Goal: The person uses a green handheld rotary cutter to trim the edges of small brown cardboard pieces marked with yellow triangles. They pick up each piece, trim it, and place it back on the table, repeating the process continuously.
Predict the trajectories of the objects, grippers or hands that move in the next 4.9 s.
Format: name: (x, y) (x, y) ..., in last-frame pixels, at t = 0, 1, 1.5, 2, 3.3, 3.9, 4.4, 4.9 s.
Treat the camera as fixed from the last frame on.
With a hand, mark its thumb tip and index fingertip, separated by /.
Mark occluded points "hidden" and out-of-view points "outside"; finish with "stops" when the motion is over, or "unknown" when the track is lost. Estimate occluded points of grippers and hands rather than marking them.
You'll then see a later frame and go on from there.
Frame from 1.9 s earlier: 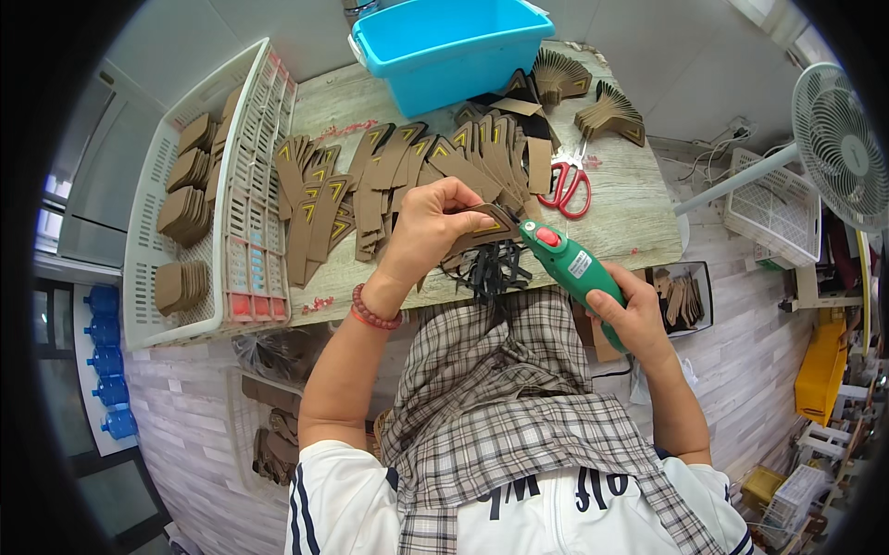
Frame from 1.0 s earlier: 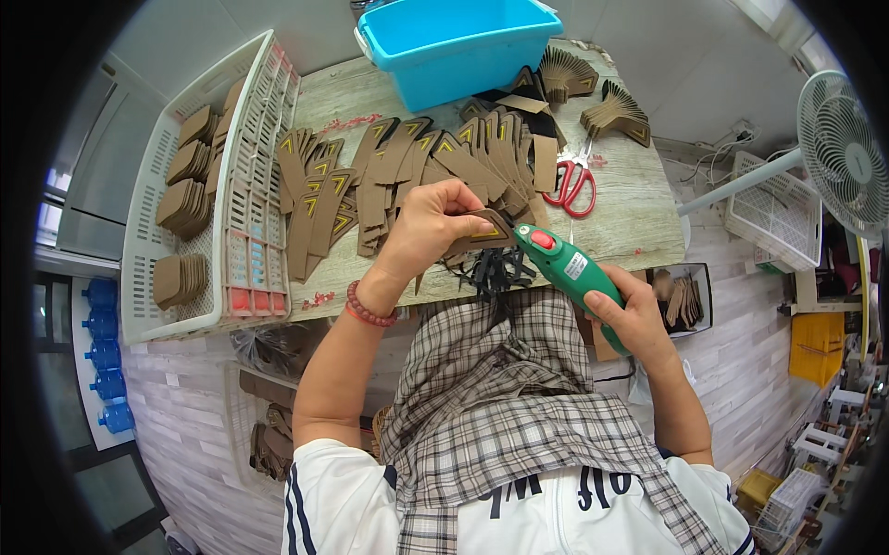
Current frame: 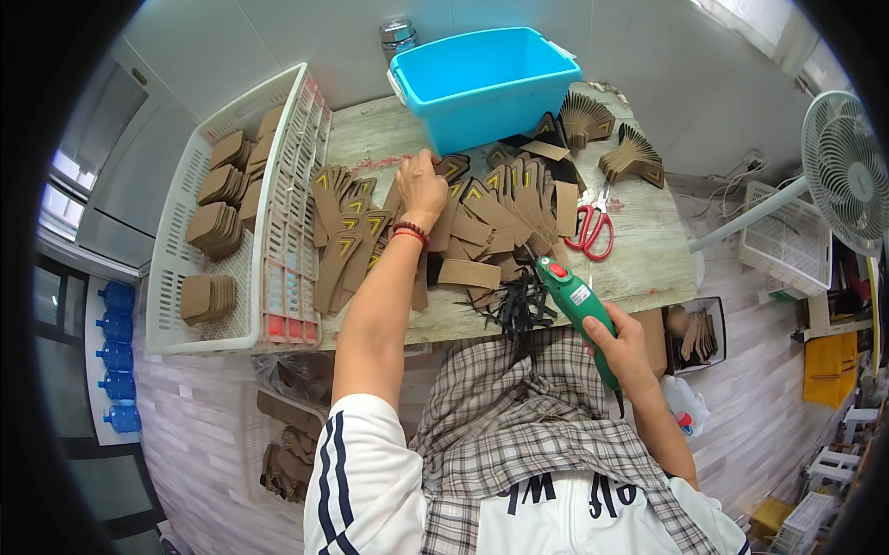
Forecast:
green handheld electric cutter: (576, 301) (583, 315) (591, 312) (597, 305) (597, 320) (582, 320) (599, 304) (591, 309)
brown piece with yellow chevron: (438, 187) (493, 269) (546, 268) (561, 299) (509, 279) (496, 291) (359, 270) (359, 270)
brown piece with yellow chevron: hidden hidden hidden (507, 246) (507, 246) (507, 246) (495, 267) (523, 256)
left hand: (436, 175)/(433, 155) (480, 247)/(476, 241) (520, 249)/(514, 248) (537, 272)/(534, 271) (506, 255)/(507, 251) (507, 276)/(506, 273) (483, 247)/(470, 234) (506, 225)/(506, 218)
right hand: (585, 321)/(583, 309) (587, 335)/(587, 321) (594, 335)/(593, 318) (599, 328)/(598, 310) (604, 344)/(603, 321) (593, 340)/(589, 319) (608, 324)/(604, 314) (595, 330)/(594, 316)

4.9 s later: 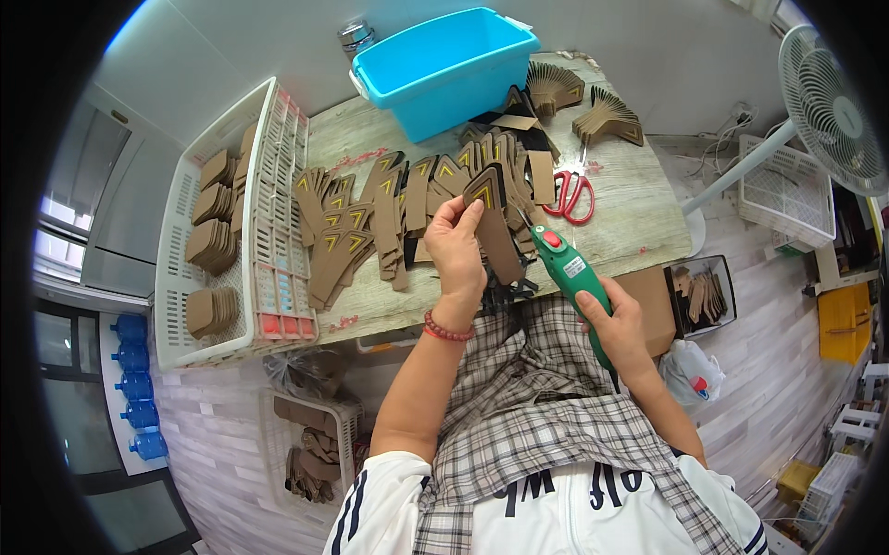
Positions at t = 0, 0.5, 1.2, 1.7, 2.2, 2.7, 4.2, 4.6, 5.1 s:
green handheld electric cutter: (574, 275) (582, 271) (591, 271) (588, 275) (588, 280) (587, 290) (565, 262) (574, 264) (581, 261)
brown piece with yellow chevron: (496, 229) (535, 236) (515, 269) (499, 263) (491, 255) (480, 256) (325, 271) stops
brown piece with yellow chevron: hidden hidden hidden hidden hidden hidden (499, 221) (522, 224) (543, 261)
left hand: (475, 201)/(474, 195) (512, 216)/(511, 217) (508, 234)/(510, 228) (495, 228)/(501, 223) (496, 231)/(498, 230) (490, 242)/(488, 239) (469, 198)/(469, 194) (500, 208)/(499, 207) (518, 236)/(519, 234)
right hand: (579, 295)/(579, 281) (587, 291)/(586, 275) (596, 292)/(594, 273) (593, 298)/(592, 278) (598, 301)/(593, 285) (599, 312)/(595, 289) (572, 285)/(573, 271) (581, 286)/(579, 270) (584, 285)/(585, 264)

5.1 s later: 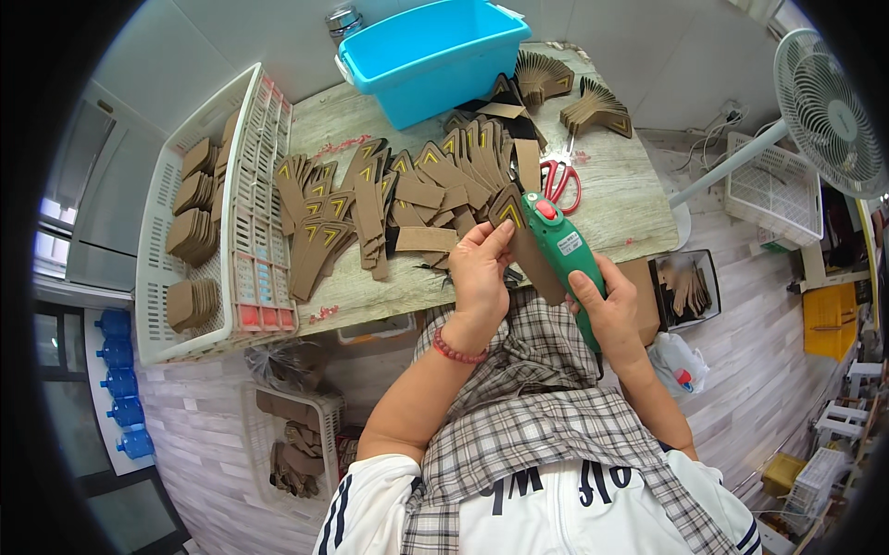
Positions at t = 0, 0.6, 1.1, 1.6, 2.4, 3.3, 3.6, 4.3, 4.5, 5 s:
green handheld electric cutter: (568, 250) (574, 257) (569, 269) (567, 275) (564, 276) (557, 271) (553, 281) (549, 280) (542, 272) (548, 272)
brown piece with yellow chevron: (529, 250) (485, 247) (461, 232) (458, 237) (459, 244) (441, 223) (435, 212) (445, 217) (443, 221) (313, 233)
left hand: (504, 223)/(505, 222) (482, 213)/(488, 209) (469, 219)/(467, 218) (467, 220)/(464, 218) (478, 228)/(475, 232) (441, 247)/(440, 248) (464, 233)/(463, 229) (482, 247)/(479, 241) (472, 250)/(470, 242) (372, 189)/(353, 191)
right hand: (571, 274)/(572, 253) (580, 281)/(579, 260) (582, 291)/(577, 277) (580, 299)/(577, 278) (580, 297)/(573, 284) (565, 293)/(564, 278) (559, 304)/(561, 284) (557, 302)/(557, 283) (553, 294)/(554, 275) (559, 292)/(559, 278)

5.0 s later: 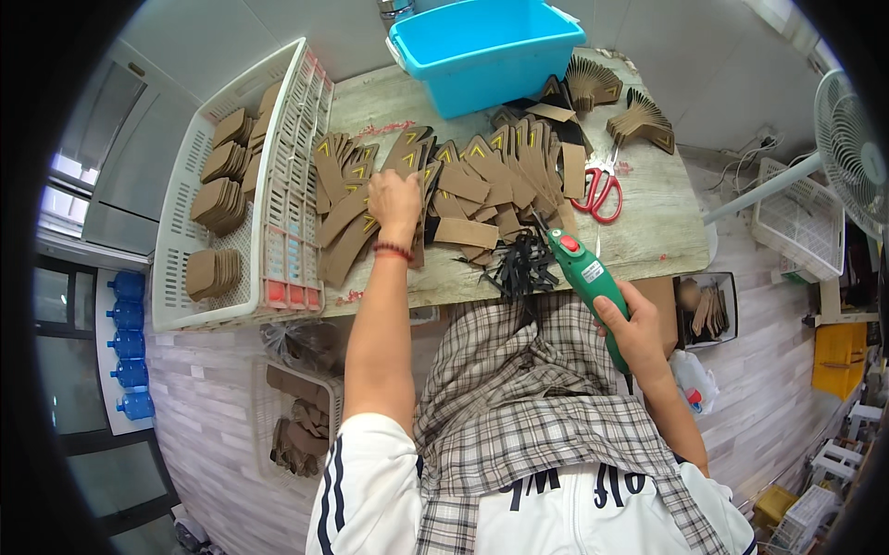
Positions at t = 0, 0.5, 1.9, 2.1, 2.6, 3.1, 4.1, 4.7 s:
green handheld electric cutter: (588, 279) (591, 261) (608, 263) (608, 264) (595, 287) (593, 292) (590, 279) (597, 265)
brown piece with yellow chevron: (414, 187) (498, 198) (545, 255) (533, 253) (497, 236) (496, 245) (364, 187) (346, 213)
left hand: (414, 175)/(394, 175) (479, 165)/(476, 157) (535, 225)/(539, 219) (528, 223)/(532, 216) (506, 226)/(505, 222) (511, 232)/(511, 229) (372, 179)/(372, 176) (447, 135)/(441, 125)
right hand: (597, 300)/(596, 286) (597, 285)/(598, 271) (610, 287)/(610, 267) (610, 288)/(610, 268) (606, 311)/(605, 288) (604, 317)/(601, 296) (600, 302)/(597, 286) (602, 287)/(601, 273)

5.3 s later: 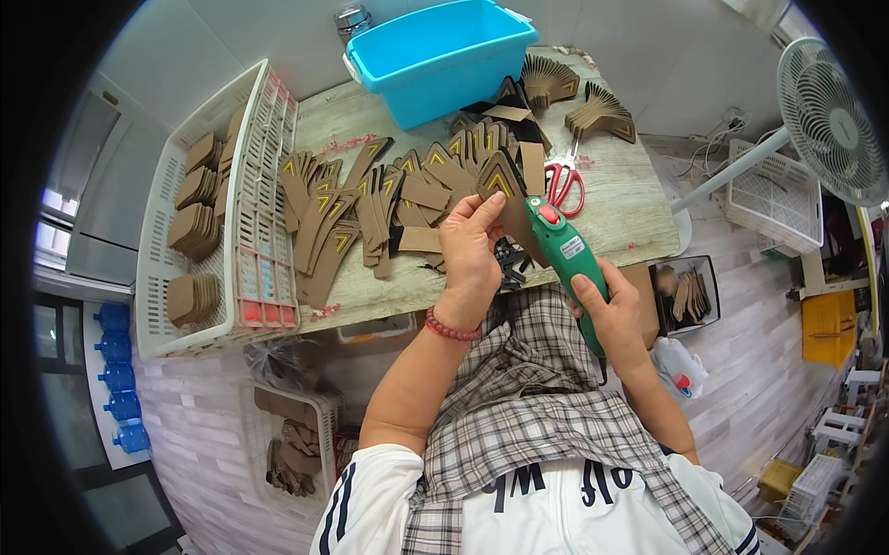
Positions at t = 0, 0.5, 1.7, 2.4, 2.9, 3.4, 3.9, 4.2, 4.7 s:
green handheld electric cutter: (571, 254) (573, 252) (569, 279) (562, 280) (562, 274) (553, 283) (551, 281) (546, 277) (552, 273)
brown piece with yellow chevron: (517, 211) (532, 259) (460, 234) (463, 251) (410, 206) (443, 205) (442, 204) (444, 211) (317, 214)
left hand: (497, 195)/(493, 197) (509, 230)/(513, 227) (474, 223)/(475, 217) (486, 241)/(487, 240) (407, 231)/(408, 228) (471, 226)/(464, 219) (475, 227)/(464, 222) (480, 235)/(470, 230) (396, 212)/(396, 210)
right hand: (575, 278)/(574, 261) (577, 275)/(576, 256) (579, 303)/(575, 283) (575, 303)/(571, 286) (571, 297)/(568, 282) (559, 306)/(563, 286) (559, 306)/(561, 286) (555, 301)/(557, 281) (560, 295)/(560, 276)

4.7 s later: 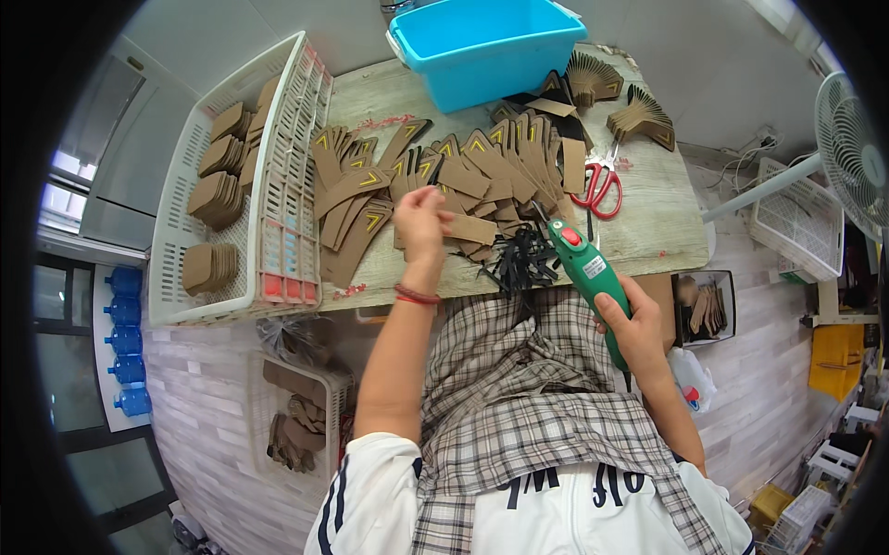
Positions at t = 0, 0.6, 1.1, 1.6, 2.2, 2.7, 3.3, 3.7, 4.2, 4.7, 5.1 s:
green handheld electric cutter: (590, 273) (601, 276) (605, 274) (596, 279) (606, 277) (611, 271) (610, 278) (606, 284) (605, 290) (606, 277) (614, 283)
brown piece with yellow chevron: (467, 228) (481, 230) (512, 244) (557, 237) (575, 232) (576, 266) (544, 247) (535, 237) (526, 241) (507, 244) (334, 182)
left hand: (436, 193)/(435, 191) (441, 225)/(446, 213) (483, 237)/(485, 225) (519, 214)/(518, 207) (544, 217)/(540, 216) (551, 241)/(551, 237) (526, 220)/(531, 213) (517, 218)/(519, 214) (518, 226)/(517, 224) (506, 225)/(508, 215) (334, 158)/(320, 149)
right hand: (597, 297)/(597, 278) (609, 298)/(608, 285) (612, 296)/(611, 283) (602, 302)/(605, 286) (609, 302)/(610, 282) (612, 296)/(614, 276) (612, 300)/(614, 280) (612, 310)/(613, 287) (614, 315)/(612, 292) (616, 301)/(612, 282) (624, 305)/(619, 290)

